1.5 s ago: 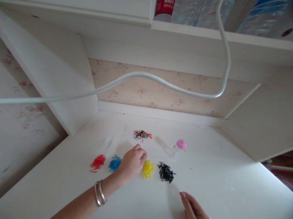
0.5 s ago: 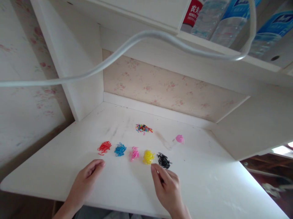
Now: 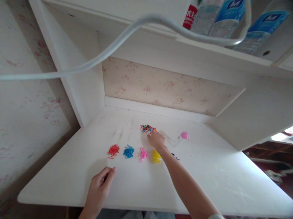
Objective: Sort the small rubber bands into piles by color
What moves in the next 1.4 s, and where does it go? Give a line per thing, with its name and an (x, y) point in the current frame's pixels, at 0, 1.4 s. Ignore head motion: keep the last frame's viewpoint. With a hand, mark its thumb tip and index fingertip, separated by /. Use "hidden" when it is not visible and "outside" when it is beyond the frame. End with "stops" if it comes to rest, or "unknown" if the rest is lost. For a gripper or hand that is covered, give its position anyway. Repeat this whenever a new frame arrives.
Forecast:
pink rubber band: (148, 135) (144, 151)
right hand: (149, 136)/(151, 135) (148, 151)/(146, 151)

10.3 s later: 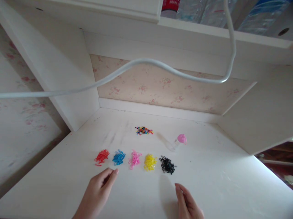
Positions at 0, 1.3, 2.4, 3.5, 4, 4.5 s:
left hand: (117, 172)/(109, 185) (140, 133)/(136, 134) (157, 145)/(154, 150) (109, 173)/(106, 184) (108, 172)/(105, 184) (107, 169)/(105, 182)
right hand: (177, 188)/(175, 187) (173, 193)/(169, 189) (172, 193)/(168, 189) (165, 189)/(162, 187) (151, 135)/(153, 134) (153, 131)/(153, 133)

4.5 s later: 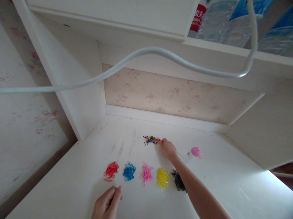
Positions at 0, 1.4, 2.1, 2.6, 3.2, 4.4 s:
yellow rubber band: (160, 142) (162, 142) (164, 145) (164, 156) (158, 154) (161, 155)
left hand: (121, 188)/(118, 204) (122, 190)/(118, 205) (122, 190)/(119, 204) (122, 191)/(119, 205) (124, 191)/(119, 205) (158, 154)/(156, 156)
right hand: (162, 142)/(162, 143) (165, 141)/(163, 142) (167, 146)/(165, 146) (167, 158)/(164, 158) (182, 187)/(178, 183) (196, 200)/(189, 194)

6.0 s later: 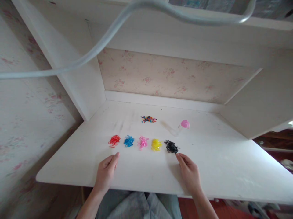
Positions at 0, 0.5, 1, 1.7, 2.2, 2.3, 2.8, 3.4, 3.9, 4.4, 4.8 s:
pink rubber band: hidden hidden hidden (153, 121) (156, 121) (156, 123) (155, 122) (157, 122) (145, 135) (143, 136) hidden
right hand: (177, 155)/(175, 155) (158, 132)/(158, 133) unknown

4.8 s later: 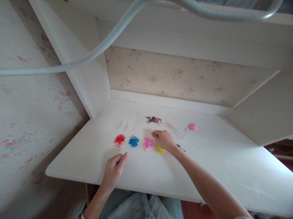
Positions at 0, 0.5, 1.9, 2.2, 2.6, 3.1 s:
pink rubber band: hidden hidden hidden (160, 121) (154, 133) hidden
left hand: (126, 155)/(120, 167) (128, 155)/(121, 167) (163, 125)/(160, 122) (162, 125)/(159, 123) (151, 132)/(152, 134) (143, 140)/(145, 141)
right hand: (154, 134)/(153, 137) (177, 143)/(174, 146) (191, 153)/(186, 153) stops

